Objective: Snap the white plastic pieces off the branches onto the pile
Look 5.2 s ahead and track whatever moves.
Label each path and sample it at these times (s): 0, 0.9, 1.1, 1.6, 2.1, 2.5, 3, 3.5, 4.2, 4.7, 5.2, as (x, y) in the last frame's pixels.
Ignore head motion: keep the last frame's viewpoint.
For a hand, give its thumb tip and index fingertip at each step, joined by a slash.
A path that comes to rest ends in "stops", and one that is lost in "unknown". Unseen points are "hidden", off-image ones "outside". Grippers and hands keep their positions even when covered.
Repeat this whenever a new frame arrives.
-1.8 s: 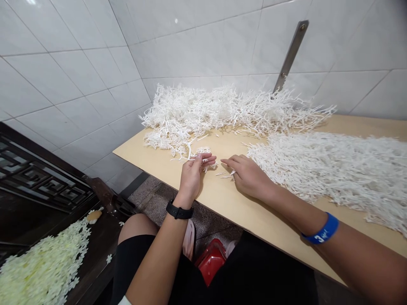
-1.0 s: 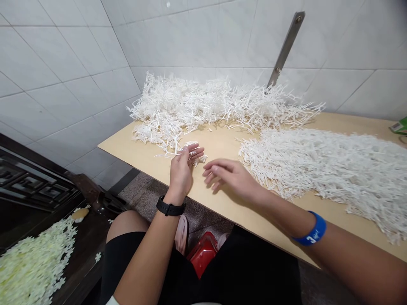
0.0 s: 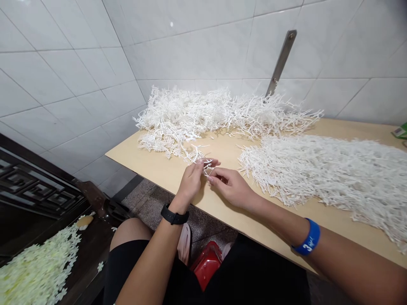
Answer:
white plastic branch cluster: (200, 161) (205, 155) (206, 155) (208, 155) (207, 161) (178, 154) (189, 164) (201, 179) (203, 168) (204, 171) (198, 174)
left hand: (203, 157)/(215, 162) (224, 178)/(232, 177) (224, 182)/(230, 178) (231, 185)/(225, 185) (202, 163)/(206, 160) (167, 132)/(177, 143) (181, 151)/(188, 155) (190, 168)/(200, 170) (225, 216)/(224, 180) (198, 162)/(215, 158) (215, 173)/(223, 169)
right hand: (209, 180)/(211, 189) (219, 167)/(217, 156) (219, 170)/(215, 164) (221, 167)/(220, 172) (223, 164)/(217, 165) (239, 161)/(226, 156) (213, 171)/(207, 172) (206, 176)/(208, 180) (216, 175)/(219, 174) (208, 186)/(214, 188) (207, 189)/(209, 192)

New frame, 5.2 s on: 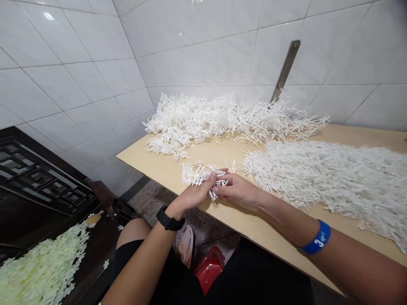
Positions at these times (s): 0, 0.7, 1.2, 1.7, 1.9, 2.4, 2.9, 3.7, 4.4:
white plastic branch cluster: (202, 176) (194, 176) (185, 173) (194, 176) (192, 175) (189, 174) (193, 175) (185, 172) (172, 174)
left hand: (219, 176)/(226, 173) (209, 171)/(222, 174) (198, 163)/(210, 166) (211, 172)/(224, 170) (208, 170)/(219, 178) (201, 167)/(216, 164) (204, 169)/(221, 165) (200, 163)/(213, 172) (182, 163)/(191, 155)
right hand: (210, 191)/(213, 194) (211, 180)/(216, 195) (228, 178)/(221, 180) (209, 182)/(215, 195) (210, 184)/(218, 199) (219, 170)/(231, 186) (205, 187)/(215, 199) (209, 189)/(213, 202) (208, 184)/(203, 177)

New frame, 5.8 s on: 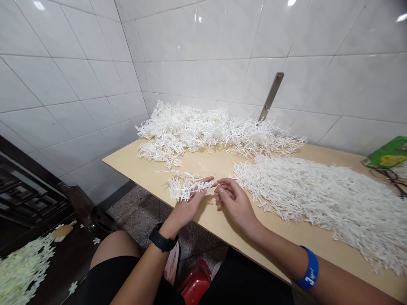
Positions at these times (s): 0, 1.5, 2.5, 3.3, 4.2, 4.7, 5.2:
white plastic branch cluster: hidden (200, 192) (214, 185) (218, 181) (222, 187) stops
right hand: (219, 187)/(217, 184) (213, 199)/(210, 203) (215, 185)/(213, 210) (213, 196)/(212, 202) (207, 203)/(203, 209) (206, 202)/(210, 209) (205, 204)/(214, 215)

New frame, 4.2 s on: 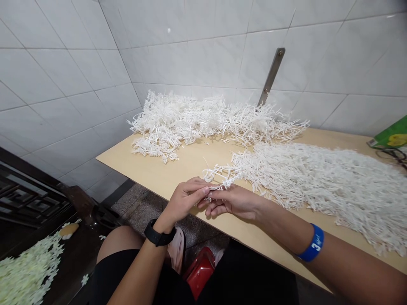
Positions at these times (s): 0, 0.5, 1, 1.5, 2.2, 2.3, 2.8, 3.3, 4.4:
white plastic branch cluster: (219, 179) (217, 179) (218, 179) (212, 171) (194, 169) (190, 168) (178, 163) (184, 169) (200, 165)
small white plastic pieces: hidden hidden hidden hidden (219, 184) (221, 180) (229, 170) (229, 172) hidden
left hand: (209, 189)/(218, 186) (210, 182)/(212, 192) (216, 187)/(223, 189) (211, 175)/(219, 182) (186, 160)/(195, 164) (180, 158)/(189, 162) (167, 158)/(177, 159) (178, 159)/(185, 162) (193, 168)/(199, 180)
right hand: (205, 195)/(201, 202) (204, 195)/(208, 202) (203, 196)/(212, 207) (209, 199)/(216, 206) (223, 188)/(214, 193) (225, 185)/(216, 190) (240, 170)/(229, 167) (242, 171)/(232, 162) (196, 167)/(199, 185)

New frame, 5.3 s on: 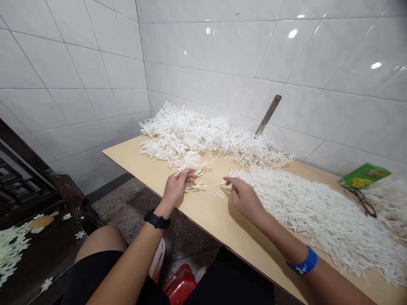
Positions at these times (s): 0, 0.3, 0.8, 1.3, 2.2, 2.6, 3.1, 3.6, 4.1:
white plastic branch cluster: (193, 175) (194, 171) (201, 173) (200, 175) (198, 176) (199, 177) (200, 179) (199, 179) (194, 176)
left hand: (190, 169)/(194, 172) (192, 171)/(197, 175) (199, 178)/(204, 185) (202, 180)/(202, 168) (196, 174)/(194, 188) (200, 178)/(200, 188) (194, 175)/(191, 184) (193, 176)/(192, 184) (188, 167)/(189, 174)
right hand: (229, 192)/(220, 182) (220, 186)/(219, 179) (206, 173)/(209, 169) (198, 182)/(200, 187) (193, 182)/(193, 190) (193, 186)/(201, 194) (186, 190)/(196, 198) (191, 192)/(198, 200) (197, 202)/(203, 216)

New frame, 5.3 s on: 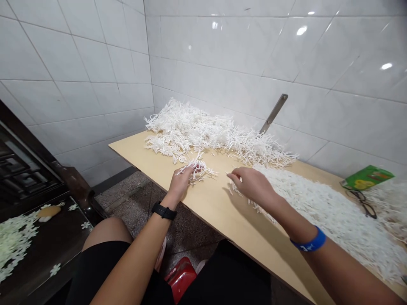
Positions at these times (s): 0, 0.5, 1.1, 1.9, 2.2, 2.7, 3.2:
left hand: (197, 164)/(199, 168) (196, 168)/(196, 174) (199, 166)/(201, 170) (201, 171)/(204, 172) (202, 172)/(205, 172) (202, 173)/(207, 176) (199, 178)/(205, 184)
right hand: (227, 175)/(231, 182) (190, 180)/(196, 191) (225, 176)/(228, 185) (206, 168)/(208, 170) (203, 169)/(204, 172) (202, 170)/(208, 178) (200, 171)/(206, 180)

